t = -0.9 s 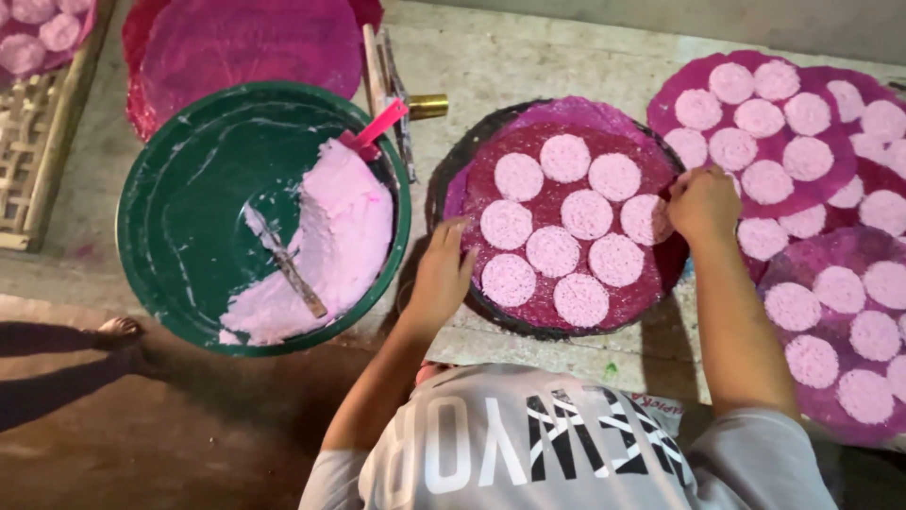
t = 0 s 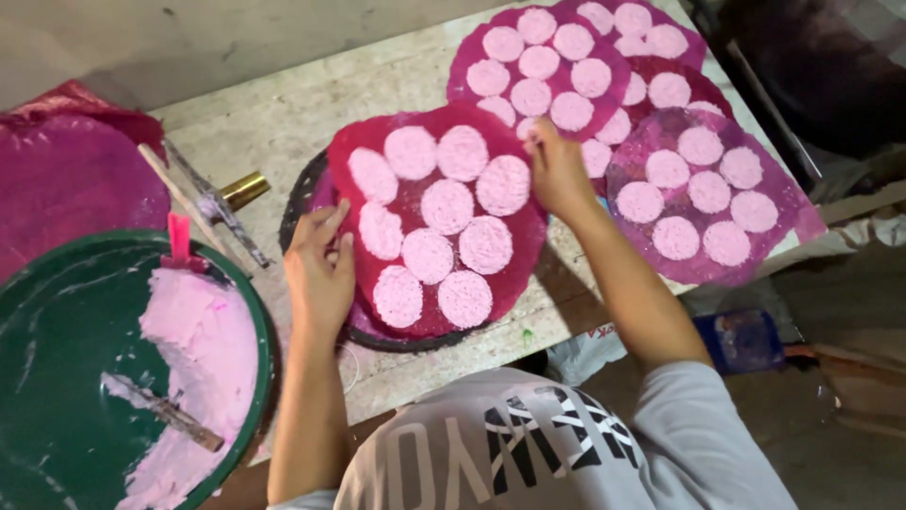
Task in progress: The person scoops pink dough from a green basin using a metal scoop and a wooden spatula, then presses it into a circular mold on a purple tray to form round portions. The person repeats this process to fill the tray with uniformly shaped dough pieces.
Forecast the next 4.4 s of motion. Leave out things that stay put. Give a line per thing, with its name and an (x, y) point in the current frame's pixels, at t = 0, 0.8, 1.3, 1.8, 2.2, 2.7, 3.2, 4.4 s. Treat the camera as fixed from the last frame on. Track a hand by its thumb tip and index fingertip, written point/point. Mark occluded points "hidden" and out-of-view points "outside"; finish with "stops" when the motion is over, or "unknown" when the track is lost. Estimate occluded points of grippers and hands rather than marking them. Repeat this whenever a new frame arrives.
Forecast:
red mesh sheet with pink dough rounds: (436, 227) (626, 187) (654, 198) stops
wooden-handled dough press with brass cylinder: (210, 204) (210, 204) (210, 204) (233, 215) (212, 165) (422, 237) (470, 496) outside
white ring mold: (344, 368) (344, 368) (344, 368) (344, 368) (390, 386) (412, 318) (424, 315) (424, 315)
wooden dough spatula: (167, 412) (167, 412) (167, 412) (167, 412) (167, 412) (167, 412) (167, 412) (146, 454)
left hand: (347, 235)/(345, 201) (564, 132)/(576, 109) (394, 318)/(379, 293) (356, 388)/(321, 375) (367, 394)/(363, 384) (401, 312)/(375, 286) (478, 478)/(493, 440) outside
right hand: (527, 142)/(531, 134) (756, 178)/(757, 175) (542, 206)/(514, 192) (261, 251)/(275, 192) (283, 189)/(281, 186) (513, 241)/(495, 270) (553, 462)/(511, 392) (197, 437)/(200, 425)

